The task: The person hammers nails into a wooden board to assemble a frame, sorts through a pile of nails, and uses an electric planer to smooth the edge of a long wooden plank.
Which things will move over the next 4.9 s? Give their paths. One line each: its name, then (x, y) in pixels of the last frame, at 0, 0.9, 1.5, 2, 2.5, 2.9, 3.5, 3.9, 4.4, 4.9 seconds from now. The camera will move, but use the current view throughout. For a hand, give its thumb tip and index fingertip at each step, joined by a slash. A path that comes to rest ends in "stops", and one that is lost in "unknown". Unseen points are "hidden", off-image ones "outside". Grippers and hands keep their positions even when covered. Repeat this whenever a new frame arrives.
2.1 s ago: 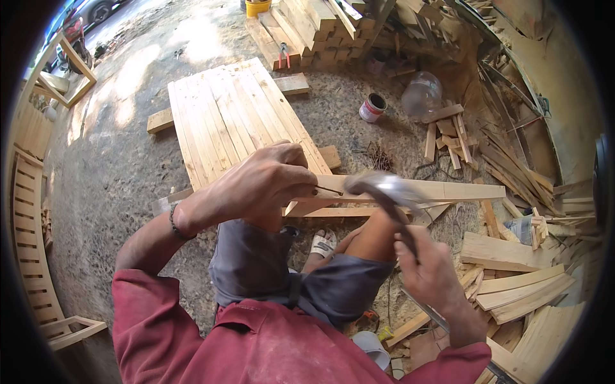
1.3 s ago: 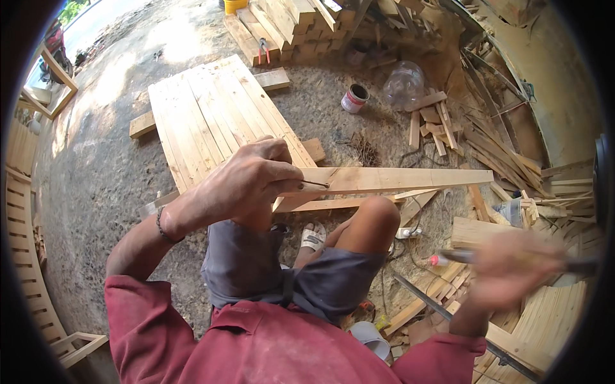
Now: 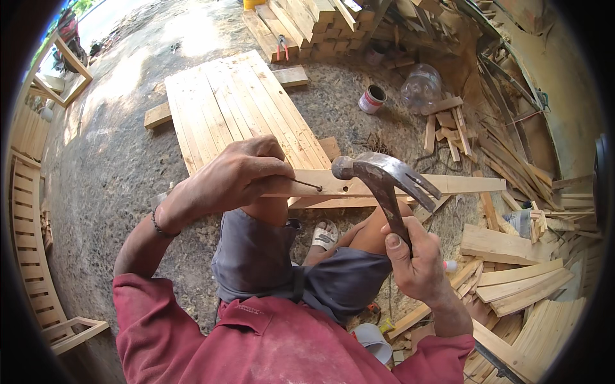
claw hammer: (387, 200) (432, 185) (502, 265) (444, 182) (391, 204) (408, 220) (426, 237) (406, 249) (424, 265) (428, 261)
wooden frame: (346, 190) (341, 192) (346, 187) (353, 187) (343, 191) (355, 189) (397, 189) (387, 197) (318, 189) (308, 175)
long nail: (307, 184) (309, 187) (309, 180) (327, 175) (332, 180) (330, 185) (396, 158) (434, 171) hidden hidden
left hand: (281, 185)/(289, 173) (282, 187)/(295, 180) (283, 175)/(294, 170) (303, 173)/(310, 167) (308, 183)/(315, 175) (304, 187)/(309, 180) (377, 153)/(373, 147) (423, 173)/(411, 164) (363, 155)/(363, 148) (190, 144)/(193, 142)
right hand: (386, 238)/(386, 229) (410, 227)/(412, 211) (457, 247)/(453, 236) (431, 217)/(421, 224) (394, 228)/(398, 224) (410, 242)/(412, 223) (415, 254)/(399, 262) (401, 259)/(384, 261) (432, 270)/(415, 264) (432, 267)/(414, 265)

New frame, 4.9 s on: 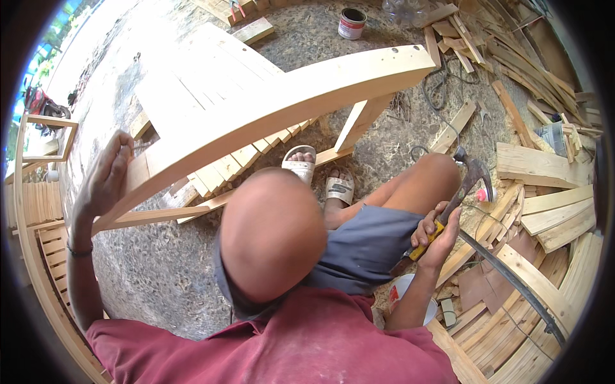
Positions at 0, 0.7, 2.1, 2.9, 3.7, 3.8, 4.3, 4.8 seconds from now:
claw hammer: (455, 200) (446, 187) (438, 181) (455, 78) (440, 34) (414, 47) (422, 47) (425, 58)
wooden frame: (264, 125) (306, 134) (257, 100) (315, 56) (315, 60) (322, 58) (331, 53) (332, 55)
long nail: hidden (195, 151) hidden (343, 35) stops
left hand: (115, 154)/(122, 149) (173, 143)/(183, 157) (156, 122)/(165, 129) (316, 52)/(318, 41) (316, 49)/(318, 41) (317, 50)/(318, 41) (316, 53)/(316, 46) (313, 55)/(314, 44)
right hand: (463, 208)/(438, 206) (456, 200)/(423, 200) (447, 194)/(417, 197) (468, 108)/(441, 117) (451, 71)/(440, 78) (448, 74)/(438, 74) (457, 80)/(455, 85) (440, 90)/(447, 101)

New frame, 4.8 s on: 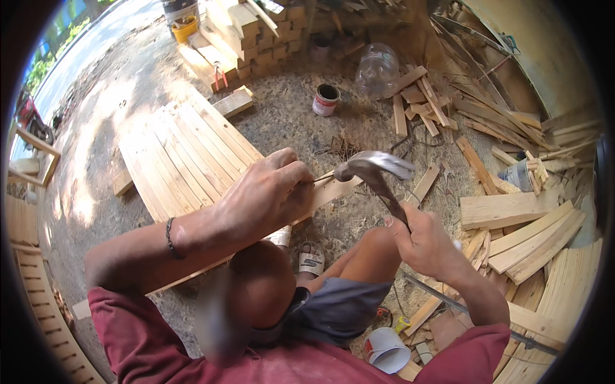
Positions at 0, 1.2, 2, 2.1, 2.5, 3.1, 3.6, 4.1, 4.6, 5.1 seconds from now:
claw hammer: (386, 194) (431, 132) (405, 163) (402, 167) (406, 179) hidden hidden hidden hidden hidden
wooden frame: (315, 199) (308, 204) (311, 209) (311, 210) (316, 207) (298, 212) (261, 231) (209, 247) (176, 273) (120, 348)
long nail: (324, 179) (338, 168) (342, 165) (343, 165) (343, 163) (361, 163) hidden hidden hidden hidden
left hand: (301, 198)/(302, 187) (320, 180)/(320, 174) unknown
right hand: (393, 224)/(400, 225) (456, 178)/(443, 183) (509, 183)/(485, 192) (429, 180)/(424, 190) (439, 190)/(432, 196) (377, 252)/(378, 256) (359, 250)/(362, 255) (386, 199)/(383, 197) (343, 190)/(342, 187) (190, 174)/(181, 199)

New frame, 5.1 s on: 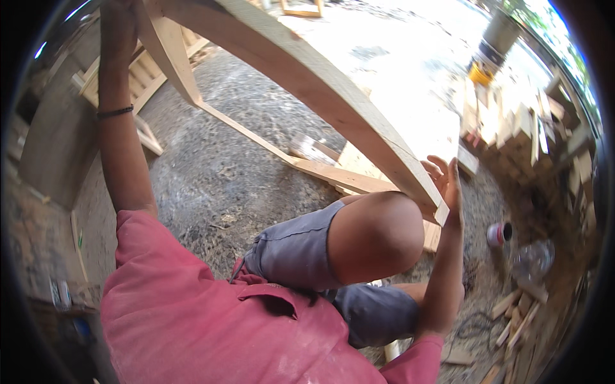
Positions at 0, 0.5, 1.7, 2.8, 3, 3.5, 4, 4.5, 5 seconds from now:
wooden frame: (298, 120) (215, 108) (218, 125) (217, 128) (204, 143) (227, 158) (203, 157) (228, 171) (228, 188)
left hand: outside (52, 101)/(64, 88) (128, 198)/(145, 178) (129, 189)/(140, 166) (138, 191)/(155, 179) (182, 200)/(195, 207) (175, 229)/(181, 228) (220, 237)/(220, 240) (226, 235)/(214, 240)
right hand: (458, 159)/(429, 158) (415, 98)/(392, 84) (400, 94)/(363, 94) (396, 97)/(379, 96) (383, 105)/(382, 93) (379, 130)/(387, 108) (298, 115)/(299, 103) (306, 151)/(311, 152) (276, 153)/(273, 153)

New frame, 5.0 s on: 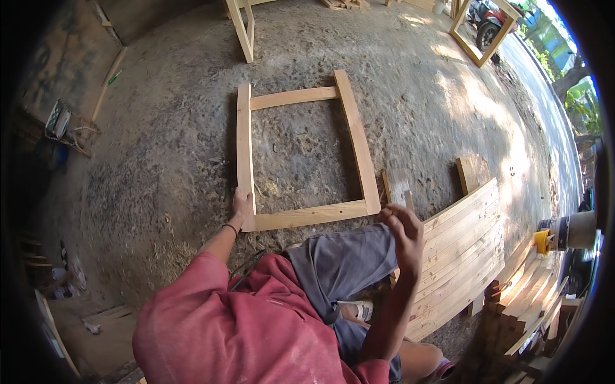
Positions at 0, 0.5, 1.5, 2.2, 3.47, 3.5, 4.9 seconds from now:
wooden frame: (303, 156) (345, 174) (345, 174) hidden hidden hidden hidden
left hand: (265, 195)/(251, 188) (370, 209)/(376, 194) outside (387, 383)/outside (365, 346)/(363, 351) stops
right hand: (399, 224)/(394, 215) outside outside/(435, 382) outside outside outside outside

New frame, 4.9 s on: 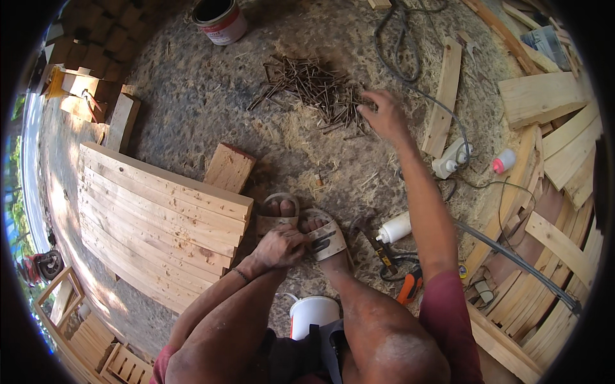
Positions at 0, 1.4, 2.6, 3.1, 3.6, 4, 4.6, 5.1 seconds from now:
bunch of rusty nails: (315, 86) (315, 86) (315, 86) (315, 86) (315, 86) (315, 86) (348, 102) (359, 106)
right hand: (367, 107)/(370, 96) (354, 101)/(354, 87) (360, 82)/(360, 78) (350, 93)/(354, 83) (344, 98)/(347, 92) (344, 92)/(349, 79) (346, 96)/(355, 81) (369, 99)/(364, 86)

